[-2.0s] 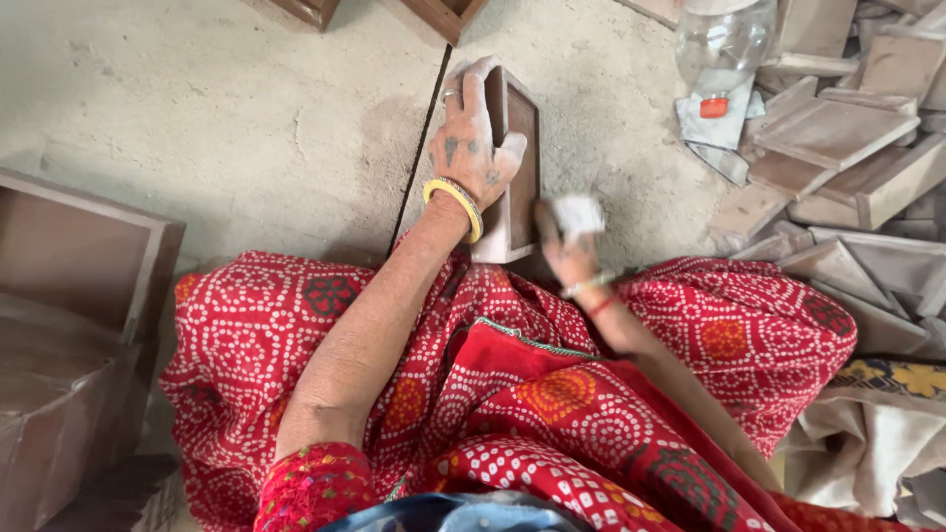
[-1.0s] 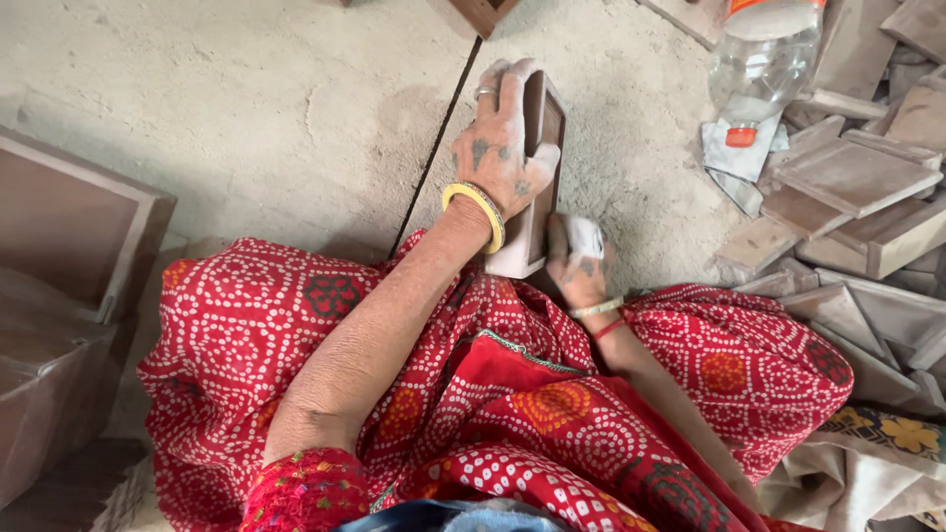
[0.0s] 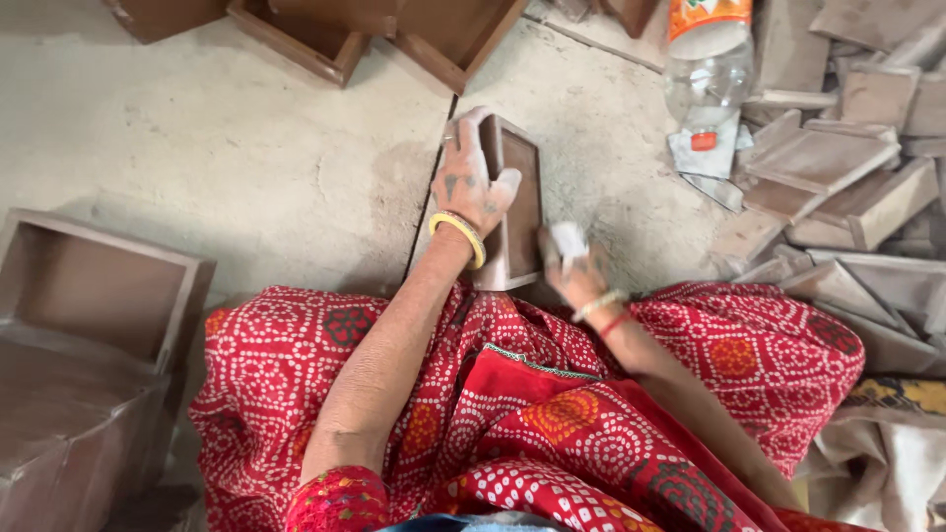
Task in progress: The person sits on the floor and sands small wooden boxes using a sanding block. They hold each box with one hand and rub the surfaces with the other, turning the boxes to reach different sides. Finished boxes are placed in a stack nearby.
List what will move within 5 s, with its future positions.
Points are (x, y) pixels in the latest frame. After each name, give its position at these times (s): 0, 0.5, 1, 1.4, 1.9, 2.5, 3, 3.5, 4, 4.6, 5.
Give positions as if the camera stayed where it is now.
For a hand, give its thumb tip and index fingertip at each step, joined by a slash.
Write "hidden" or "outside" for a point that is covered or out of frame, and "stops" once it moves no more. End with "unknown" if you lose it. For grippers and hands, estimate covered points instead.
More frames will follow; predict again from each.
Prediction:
shallow brown wooden box: (508, 204) (519, 204) (505, 206) (487, 148) (487, 191) (485, 193) (508, 229) (502, 236) (502, 237) (545, 244) (517, 233)
pale gray sanding block: (568, 239) (567, 158) (558, 254) (624, 238) (577, 242) (564, 194) (595, 244) (565, 265) (555, 266) (579, 229) (554, 229)
left hand: (510, 172)/(487, 107) (518, 174)/(494, 109) (500, 167)/(471, 115) (460, 161)/(434, 157) (483, 181)/(427, 114) (472, 189)/(425, 118) (466, 232)/(469, 157) (471, 258)/(475, 196) (478, 262)/(476, 201) (528, 266)/(545, 213) (505, 257)/(507, 200)
right hand: (545, 235)/(539, 221) (546, 173)/(544, 158) (536, 246)/(537, 243) (580, 220)/(571, 240) (534, 245)/(534, 252) (534, 208)/(530, 183) (577, 253)/(579, 245) (554, 262)/(587, 205) (509, 279)/(575, 192) (552, 240)/(562, 209) (537, 240)/(560, 192)

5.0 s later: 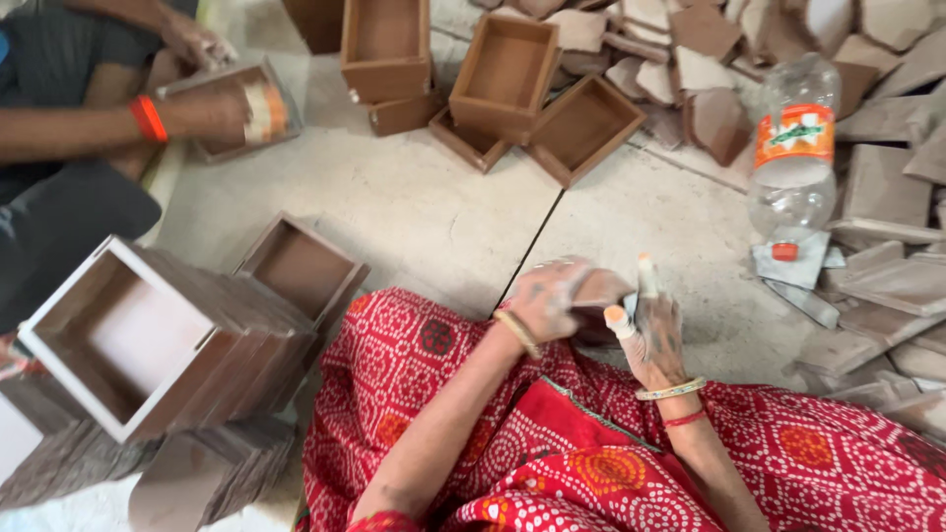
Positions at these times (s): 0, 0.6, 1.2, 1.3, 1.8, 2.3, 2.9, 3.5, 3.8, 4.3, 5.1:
shallow brown wooden box: (594, 299) (562, 298) (607, 306) (610, 303) (604, 311) (601, 299) (605, 311) (607, 289) (639, 293) (567, 291) (579, 264)
pale gray sanding block: (631, 307) (624, 307) (665, 292) (595, 294) (579, 306) (653, 361) (603, 288) (657, 291) (722, 268) (598, 294) (659, 350)
left hand: (580, 319)/(590, 269) (543, 312)/(531, 261) (582, 332)/(582, 262) (593, 324)/(595, 277) (595, 296)/(605, 268) (571, 312)/(569, 280) (607, 307)/(607, 286) (608, 309)/(609, 267) (612, 312)/(606, 262) (554, 308)/(548, 263) (561, 246)/(544, 241)
right hand: (613, 312)/(642, 278) (608, 291)/(603, 286) (646, 295)/(653, 272) (602, 301)/(624, 266) (558, 339)/(608, 250) (679, 327)/(646, 337) (593, 291)/(623, 244) (652, 276)/(658, 252) (742, 261)/(693, 230) (584, 279)/(592, 275) (676, 312)/(660, 317)

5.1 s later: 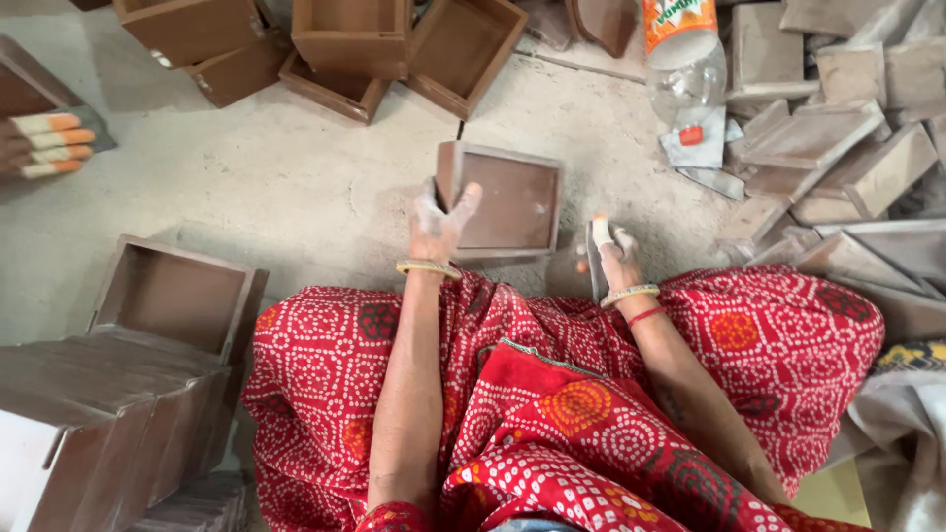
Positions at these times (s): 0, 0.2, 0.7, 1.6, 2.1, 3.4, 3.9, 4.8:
shallow brown wooden box: (500, 201) (502, 163) (497, 196) (527, 234) (521, 225) (506, 221) (507, 220) (519, 217)
pale gray sanding block: (594, 262) (593, 259) (594, 263) (560, 178) (587, 282) (573, 218) (566, 179) (586, 257)
left hand: (477, 187)/(457, 185) (521, 228)/(503, 202) (512, 231)/(511, 211) (492, 228)/(467, 187) (488, 220)/(472, 167) (455, 214)/(433, 199) (456, 212)/(435, 200) (464, 208)/(445, 194)
right hand: (602, 221)/(587, 229) (591, 224)/(582, 236) (590, 227)/(583, 235) (548, 156)/(556, 161) (576, 272)/(588, 273) (564, 189)/(570, 195) (560, 167)/(568, 173) (584, 242)/(594, 250)

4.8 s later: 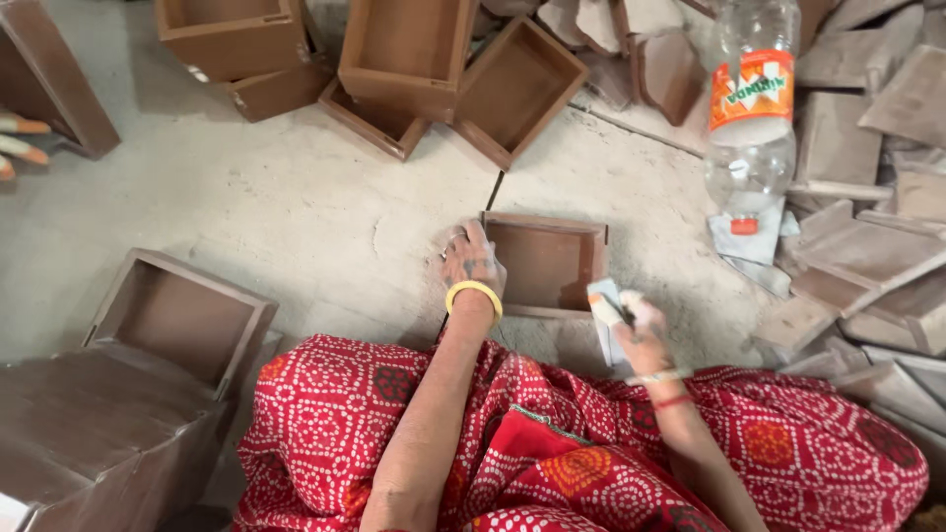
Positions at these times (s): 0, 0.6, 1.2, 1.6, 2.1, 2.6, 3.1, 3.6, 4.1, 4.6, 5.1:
shallow brown wooden box: (544, 266) (543, 266) (537, 251) (534, 248) (531, 274) (534, 280) (540, 279) (537, 266) (537, 272) (540, 276) (536, 263)
pale gray sanding block: (608, 319) (603, 262) (572, 328) (590, 336) (587, 336) (594, 319) (592, 243) (603, 341) (593, 311) (592, 281) (591, 297)
left hand: (488, 248)/(471, 230) (489, 243)/(474, 229) (517, 196)/(496, 147) (507, 258)/(469, 204) (492, 248)/(477, 209) (502, 262)/(485, 224) (506, 267)/(485, 218) (507, 251)/(486, 211) (506, 256)/(483, 223) (505, 261)/(484, 226) (504, 242)/(479, 204)
right hand: (608, 305)/(617, 313) (599, 244)/(605, 248) (565, 333)/(573, 331) (588, 328)/(592, 324) (581, 322)/(596, 324) (589, 293)/(590, 282) (589, 222)/(591, 215) (591, 330)/(598, 329) (589, 297)/(600, 297) (585, 268)/(594, 266) (579, 281)/(581, 277)

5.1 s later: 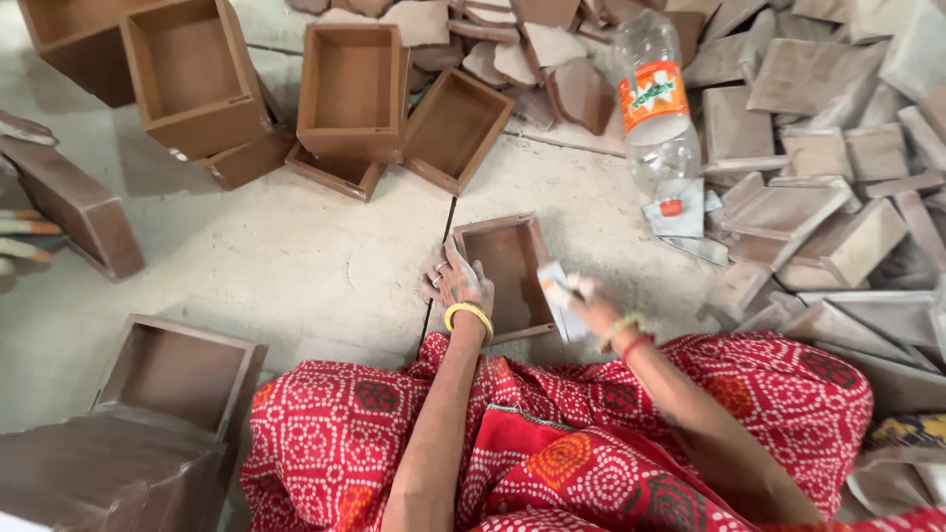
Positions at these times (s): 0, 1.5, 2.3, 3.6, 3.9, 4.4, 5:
shallow brown wooden box: (506, 278) (510, 290) (514, 284) (510, 273) (510, 273) (513, 269) (514, 239)
pale gray sanding block: (560, 300) (573, 304) (584, 294) (599, 304) (597, 306) (595, 304) (588, 309)
left hand: (474, 264)/(445, 234) (460, 288)/(444, 242) (468, 264)/(446, 231) (851, 510)/(865, 480) (458, 256)/(442, 252) (474, 256)/(453, 232) (504, 263)/(498, 215)
right hand: (546, 287)/(549, 284) (571, 291)/(580, 287) (576, 283)/(579, 284) (596, 291)/(601, 287) (585, 288)/(592, 289) (590, 295)/(597, 294) (584, 304)/(590, 289)

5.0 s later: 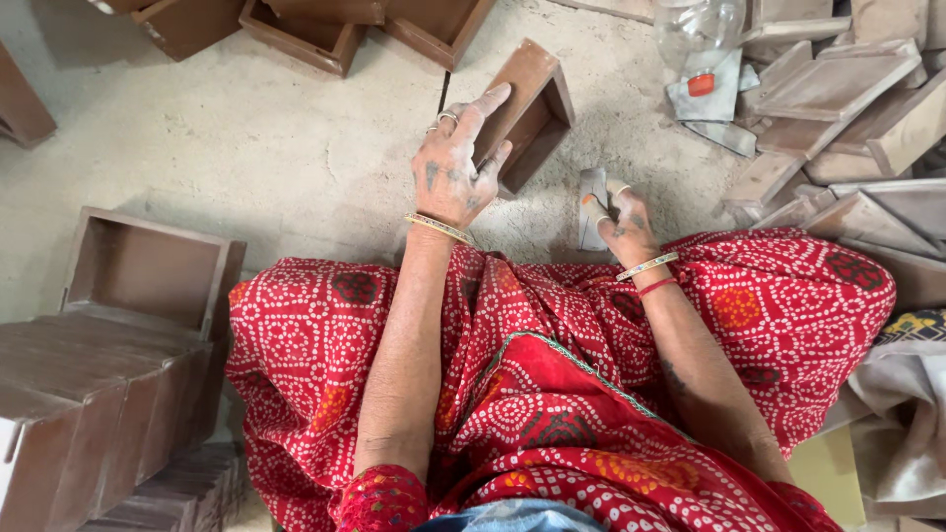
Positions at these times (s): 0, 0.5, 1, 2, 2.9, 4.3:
shallow brown wooden box: (517, 118) (432, 151) (430, 127) (171, 230) (153, 241) (143, 271)
pale gray sanding block: (593, 208) (594, 205) (599, 193) (588, 190) (576, 194) (554, 223)
left hand: (504, 150)/(499, 87) (421, 148)/(394, 146) (423, 153)/(408, 142) (213, 196)/(224, 181) (238, 252)/(226, 217) (335, 30)/outside
right hand: (589, 203)/(596, 186) (580, 192)/(587, 177) (587, 185)/(590, 175) (582, 193)/(586, 181) (574, 198)/(580, 183) (563, 230)/(563, 211)

